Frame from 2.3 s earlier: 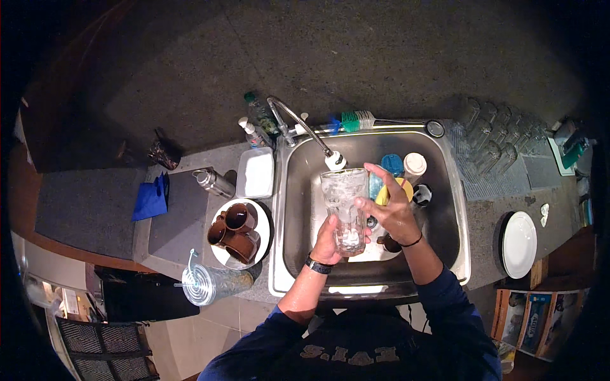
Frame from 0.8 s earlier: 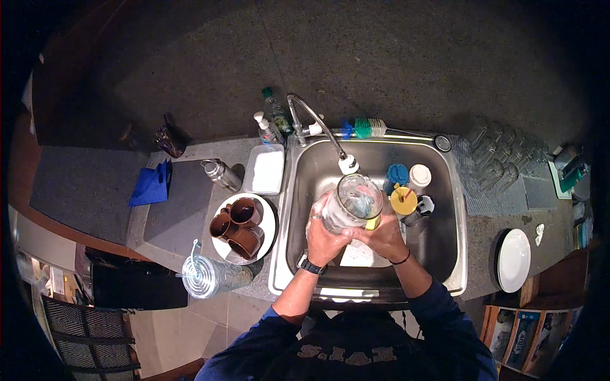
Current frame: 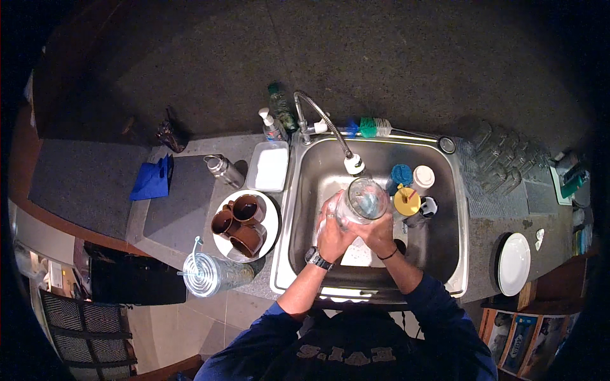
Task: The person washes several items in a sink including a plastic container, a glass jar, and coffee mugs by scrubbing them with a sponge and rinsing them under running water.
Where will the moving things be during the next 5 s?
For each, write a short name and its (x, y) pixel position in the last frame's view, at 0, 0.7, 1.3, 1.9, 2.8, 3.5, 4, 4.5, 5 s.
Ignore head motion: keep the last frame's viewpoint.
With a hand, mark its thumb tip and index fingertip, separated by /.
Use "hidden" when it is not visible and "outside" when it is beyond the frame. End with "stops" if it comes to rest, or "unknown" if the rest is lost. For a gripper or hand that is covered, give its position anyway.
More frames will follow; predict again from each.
clear drinking glass: (361, 203) (333, 185) (331, 179) stops
yellow and green sponge: (369, 204) (353, 202) (347, 201) (316, 208) (315, 239) (382, 242) (352, 238) hidden hidden
brown ceramic mug: (247, 240) (247, 240) (247, 240) (247, 240) (290, 231) (369, 242) stops
brown ceramic mug: (248, 209) (248, 209) (248, 209) (248, 209) (248, 209) (248, 209) (248, 209) (249, 211) (347, 217)
left hand: (360, 221)/(340, 195) (340, 245)/(334, 230) (339, 255)/(335, 238) (335, 242)/(331, 235) (330, 262)/(330, 254) (325, 263)/(325, 253) (328, 260)/(327, 252) (305, 255)/(302, 245) (254, 222)/(230, 209)
right hand: (345, 223)/(367, 191) (327, 194)/(344, 177) (339, 204)/(350, 187) (310, 215)/(307, 202) (299, 225)/(299, 214) (372, 238)/(368, 231) (336, 231)/(337, 223) (258, 225)/(245, 199) (349, 232)/(344, 202)

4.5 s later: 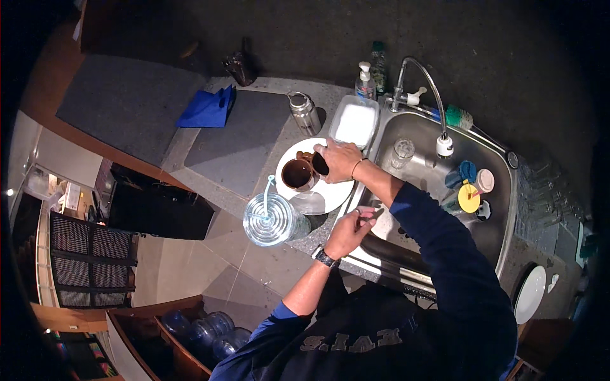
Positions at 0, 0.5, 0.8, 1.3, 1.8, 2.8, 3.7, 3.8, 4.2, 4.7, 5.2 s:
yellow and green sponge: hidden hidden hidden hidden (423, 223) (457, 236) (446, 137) (455, 160) (457, 244) (440, 238) (438, 237)
brown ceramic mug: (322, 163) (417, 195) (428, 206) (435, 212) (424, 204) (427, 208) stops
brown ceramic mug: (298, 174) (298, 176) (289, 167) (297, 158) (389, 180) (409, 204) stops
flexible faucet with white spray head: (444, 146) (444, 146) (444, 146) (444, 146) (444, 146) (444, 146) (440, 146) (438, 146) (433, 144) stops
left hand: (373, 223)/(371, 212) (327, 175)/(307, 156) (314, 174)/(292, 153) (313, 167)/(286, 154) (392, 191)/(384, 164) (412, 218)/(404, 193) (448, 155)/(435, 140) (447, 153)/(434, 142) (442, 152)/(427, 138) (442, 152)/(427, 137) (429, 163)/(419, 148)
right hand: (329, 179)/(320, 149) (414, 210)/(417, 179) (427, 222)/(429, 197) (431, 224)/(437, 201) (419, 212)/(426, 200) (454, 226)/(457, 219) (446, 123)/(443, 116) (458, 148)/(456, 140) (455, 233)/(457, 227) (432, 233)/(436, 223) (432, 234)/(436, 226)

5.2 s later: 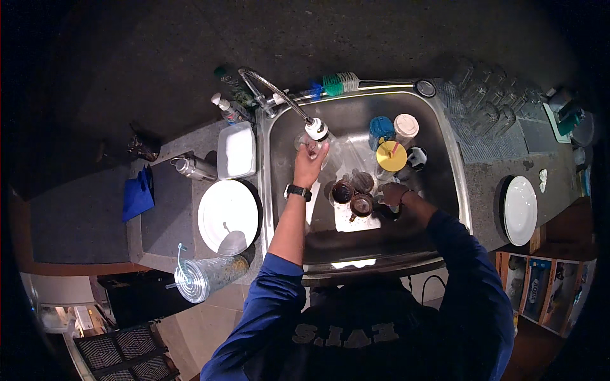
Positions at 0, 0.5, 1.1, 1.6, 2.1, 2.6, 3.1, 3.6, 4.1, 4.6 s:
yellow and green sponge: (389, 203) (420, 217) (420, 215) (413, 207) (419, 207) (421, 212) stops
flexible faucet with white spray head: (316, 130) (316, 130) (313, 131) (301, 132) (304, 131) (307, 135) (299, 139) (306, 136) stops
left hand: (327, 147)/(314, 136) (335, 177)/(322, 160) (303, 118)/(298, 114) (295, 121)/(295, 120) (302, 122)/(299, 121) (307, 126)/(302, 123) (298, 130)/(296, 128) (303, 126)/(300, 126) stops
right hand: (381, 204)/(382, 194) (417, 218)/(418, 207) (417, 219)/(421, 209) (407, 216)/(411, 211) (415, 216)/(418, 205) stops

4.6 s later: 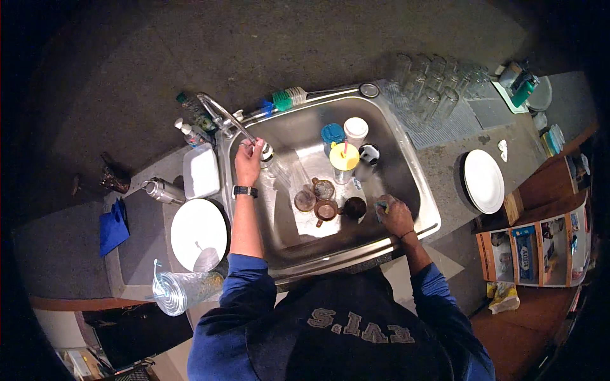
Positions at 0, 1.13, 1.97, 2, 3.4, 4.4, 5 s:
yellow and green sponge: (381, 207) (351, 207) (353, 207) (353, 207) (354, 211) stops
brown ceramic mug: (305, 200) (299, 212) (304, 188) (304, 188) (301, 218) (303, 184) (290, 205)
left hand: (259, 142)/(257, 142) (307, 204)/(304, 209) (310, 198)/(294, 178) (311, 198)/(294, 178) (300, 216)/(292, 205) (315, 194)/(298, 175) (295, 217)/(288, 202)
right hand: (380, 207)/(382, 199) (351, 213)/(352, 204) (352, 211)/(353, 203) (352, 211)/(353, 203) (353, 212)/(355, 206) stops

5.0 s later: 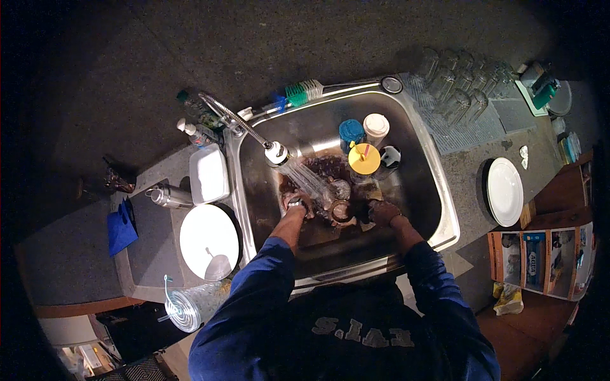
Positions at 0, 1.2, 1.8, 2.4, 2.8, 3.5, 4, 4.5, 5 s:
brown ceramic mug: (339, 190) (341, 189) (336, 192) (313, 184) (308, 183) (332, 185) (314, 182) (326, 189) (327, 181)
left hand: (308, 215)/(301, 198) (335, 197)/(343, 180) (329, 179)/(334, 193) (326, 193)/(306, 175) (322, 192)/(309, 178) (342, 195)/(325, 176) (324, 190)/(307, 173) (335, 195)/(321, 185) (335, 185)/(320, 172)

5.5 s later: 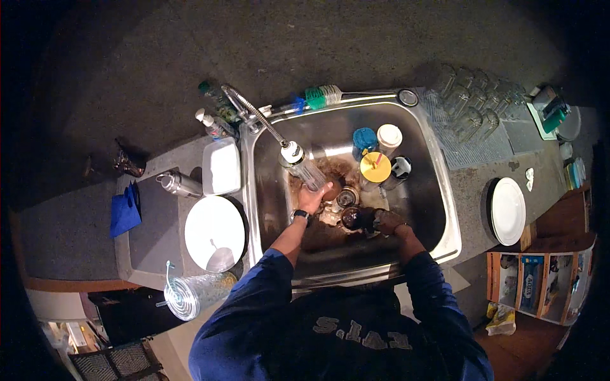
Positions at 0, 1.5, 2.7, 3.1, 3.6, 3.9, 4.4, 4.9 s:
yellow and green sponge: (377, 220) (382, 208) (371, 220) (352, 205) (212, 159) (228, 169) (215, 149) (313, 199)
brown ceramic mug: (329, 187) (299, 198) (308, 186) stops
brown ceramic mug: hidden (310, 216) (319, 222) (313, 208) (328, 212) (320, 210) (304, 206) (312, 201)
left hand: (332, 187)/(322, 183) (308, 198)/(298, 195) (326, 208)/(323, 209) (308, 196)/(314, 198) (317, 194)/(326, 191) (318, 200)/(322, 194) (290, 198)/(305, 189) (293, 187)/(308, 182)
right hand: (374, 227)/(380, 219) (379, 212)/(383, 202) (369, 226)/(367, 211) (353, 209)/(358, 193) (224, 162)/(219, 157) (233, 172)/(231, 167) (224, 150)/(217, 145) (313, 206)/(312, 193)

